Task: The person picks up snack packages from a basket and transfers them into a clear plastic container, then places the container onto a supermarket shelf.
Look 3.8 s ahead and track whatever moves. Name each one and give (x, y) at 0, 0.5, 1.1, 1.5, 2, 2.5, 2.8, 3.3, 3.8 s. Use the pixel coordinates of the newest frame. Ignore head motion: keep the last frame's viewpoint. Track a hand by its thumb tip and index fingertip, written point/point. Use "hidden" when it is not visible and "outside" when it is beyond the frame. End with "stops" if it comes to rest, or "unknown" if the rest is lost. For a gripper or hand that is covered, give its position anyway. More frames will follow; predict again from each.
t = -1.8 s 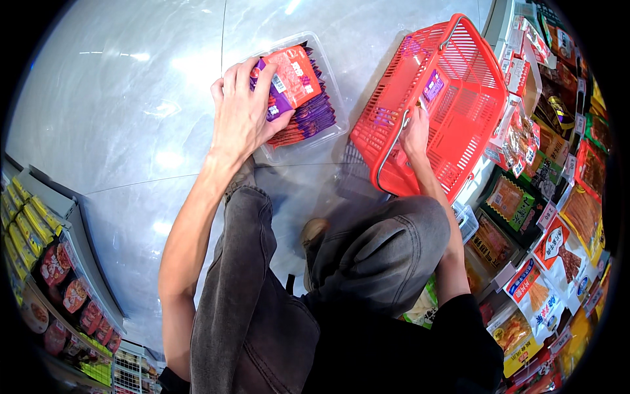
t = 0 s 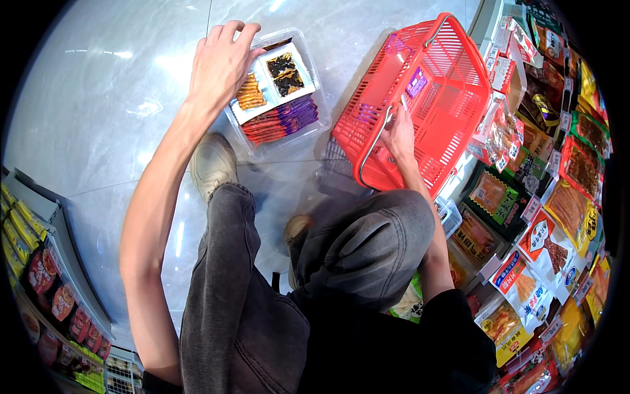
purple and red twin snack packet: (269, 82) (266, 77) (262, 71) stops
purple and red twin snack packet: hidden (453, 117) (272, 106) (292, 109) (282, 114) (280, 110) stops
left hand: (263, 55)/(258, 21) (262, 63)/(249, 26) (272, 104)/(278, 90) (258, 122)/(255, 109) (246, 121)/(245, 99) (279, 127)/(268, 77) (273, 128)/(265, 78) (273, 125)/(271, 70) (303, 143)/(315, 93)
right hand: (378, 123)/(394, 103) (445, 114)/(470, 91) (310, 71)/(290, 31) (313, 87)/(307, 74) (302, 89)/(298, 78) (303, 88)/(287, 73) (451, 54)/(453, 50) (375, 119)/(397, 101) (387, 124)/(392, 121)

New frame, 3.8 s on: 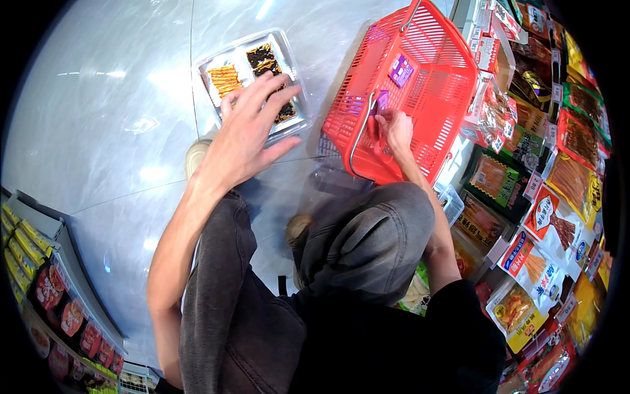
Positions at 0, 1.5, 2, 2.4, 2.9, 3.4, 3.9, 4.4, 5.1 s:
purple and red twin snack packet: (376, 129) (244, 72) stops
purple and red twin snack packet: hidden hidden hidden (381, 108) (395, 112) (371, 63) (294, 120) (266, 113) (266, 114)
left hand: (289, 140)/(295, 90) (218, 85)/(192, 77) (218, 83)/(186, 75) (256, 96)/(259, 66) (263, 110)/(272, 78) (309, 88)/(303, 58) (264, 128)/(265, 115) (237, 129)/(231, 135) (238, 127)/(225, 136)
right hand: (377, 116)/(382, 113) (229, 50)/(226, 43) (419, 29)/(422, 24) (360, 115)/(381, 96) (408, 111)/(408, 108) (405, 75)/(401, 63) (322, 97)/(309, 88) (287, 89)/(283, 76) (377, 33)/(378, 26)

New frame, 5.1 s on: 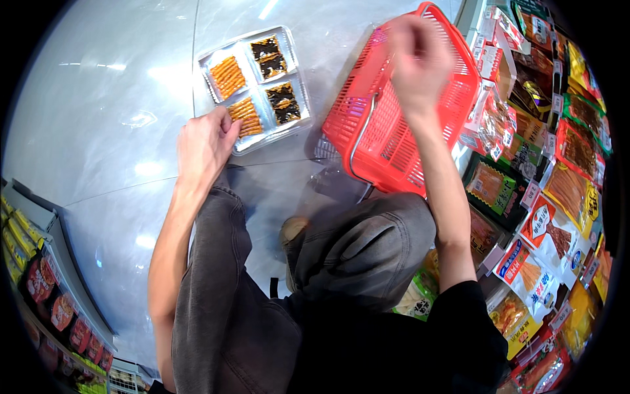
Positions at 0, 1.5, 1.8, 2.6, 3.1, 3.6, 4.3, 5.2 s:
purple and red twin snack packet: hidden (428, 108) (361, 85) (305, 118) (268, 78) (248, 68) (252, 67) (251, 64)
left hand: (239, 122)/(225, 131) (304, 131)/(303, 123) (249, 69)/(317, 67) (287, 115)/(282, 60) (249, 112)/(242, 90) (219, 86)/(206, 74) (222, 83)/(203, 77) (373, 142)/(401, 105)
right hand: (388, 35)/(389, 28) (430, 109)/(432, 103) (384, 109)/(391, 105) (308, 113)/(304, 58) (307, 70)/(308, 65) (285, 75)/(306, 77) (291, 71)/(303, 74) (380, 81)/(402, 58)

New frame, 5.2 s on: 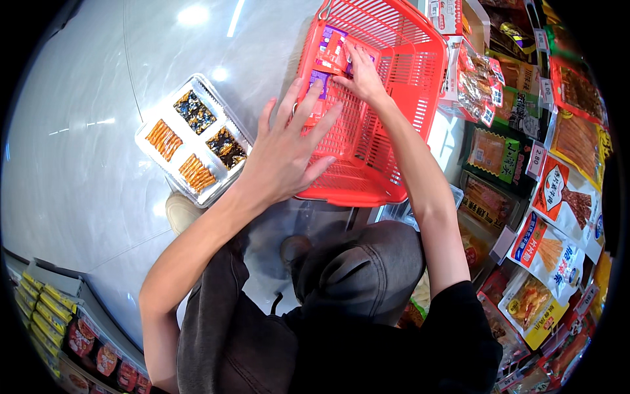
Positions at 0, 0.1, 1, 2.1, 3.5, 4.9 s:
purple and red twin snack packet: (358, 59) (356, 60) (362, 76) (206, 162) stops
purple and red twin snack packet: (317, 94) (317, 94) hidden hidden (315, 96) (243, 124)
left hand: (324, 156)/(338, 107) (319, 153)/(335, 106) (309, 139)/(276, 68) (189, 170)/(177, 160) (305, 168)/(311, 140) (204, 151)/(206, 121)
right hand: (335, 75)/(350, 43) (336, 74)/(348, 42) (399, 87)/(397, 78) (240, 126)/(232, 107) (308, 133)/(311, 103) (300, 161)/(292, 142)

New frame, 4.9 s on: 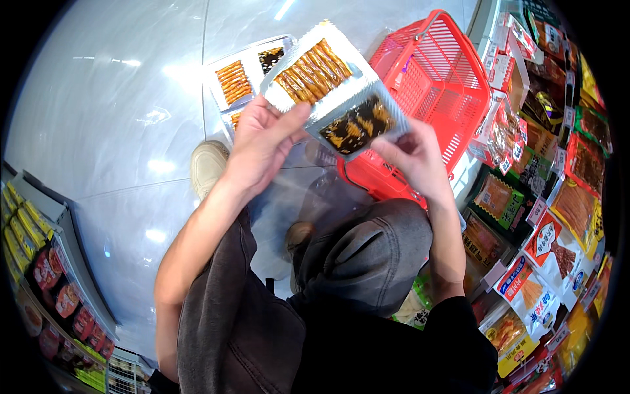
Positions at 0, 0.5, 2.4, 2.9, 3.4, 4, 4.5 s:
purple and red twin snack packet: (335, 97) (251, 90) (254, 72) stops
purple and red twin snack packet: hidden hidden (374, 98) (387, 112) (405, 143) (247, 89) (270, 120)
left hand: (297, 104)/(302, 79) (221, 107)/(224, 108) (359, 151)/(361, 138) (351, 138)/(358, 123) (367, 144)/(357, 77) (212, 117)/(195, 107) (240, 130)/(227, 134)
right hand: (370, 147)/(366, 130) (303, 74)/(306, 72) (363, 111)/(364, 107) (406, 133)/(410, 133) (442, 174)/(430, 173) (302, 77)/(302, 42) (304, 107)/(300, 79)

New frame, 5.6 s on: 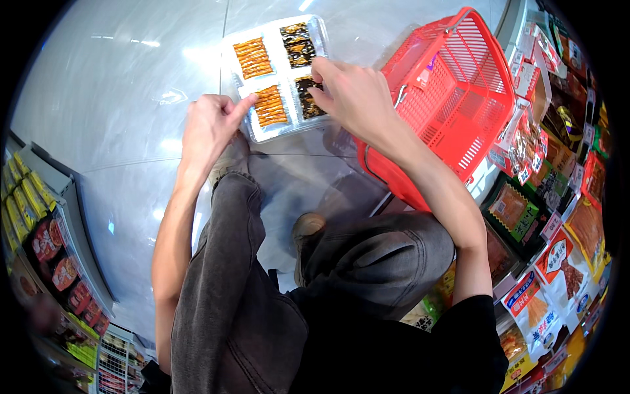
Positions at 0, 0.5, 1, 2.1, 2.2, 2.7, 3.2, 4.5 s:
clear plastic container: (281, 81) (281, 81) (281, 81) (281, 81) (281, 81) (281, 81) (281, 81) (322, 19)
purple and red twin snack packet: (290, 101) (289, 97) (289, 97) (289, 97) (289, 97) (289, 97) (289, 97) (304, 78)
purple and red twin snack packet: (426, 71) (426, 71) (425, 66) (426, 109) (391, 99) (259, 46) (276, 52) outside
left hand: (255, 99)/(232, 125) (365, 118)/(344, 121) (342, 127)/(322, 133) (361, 118)/(363, 86) (333, 111)/(334, 94) (220, 61)/(217, 62) (239, 64)/(231, 71) (171, 37)/(168, 31)
right hand: (317, 87)/(328, 75) (423, 82)/(431, 71) (413, 85)/(412, 76) (449, 137)/(458, 137) (431, 121)/(439, 121) (315, 37)/(322, 37) (318, 48)/(328, 46) outside

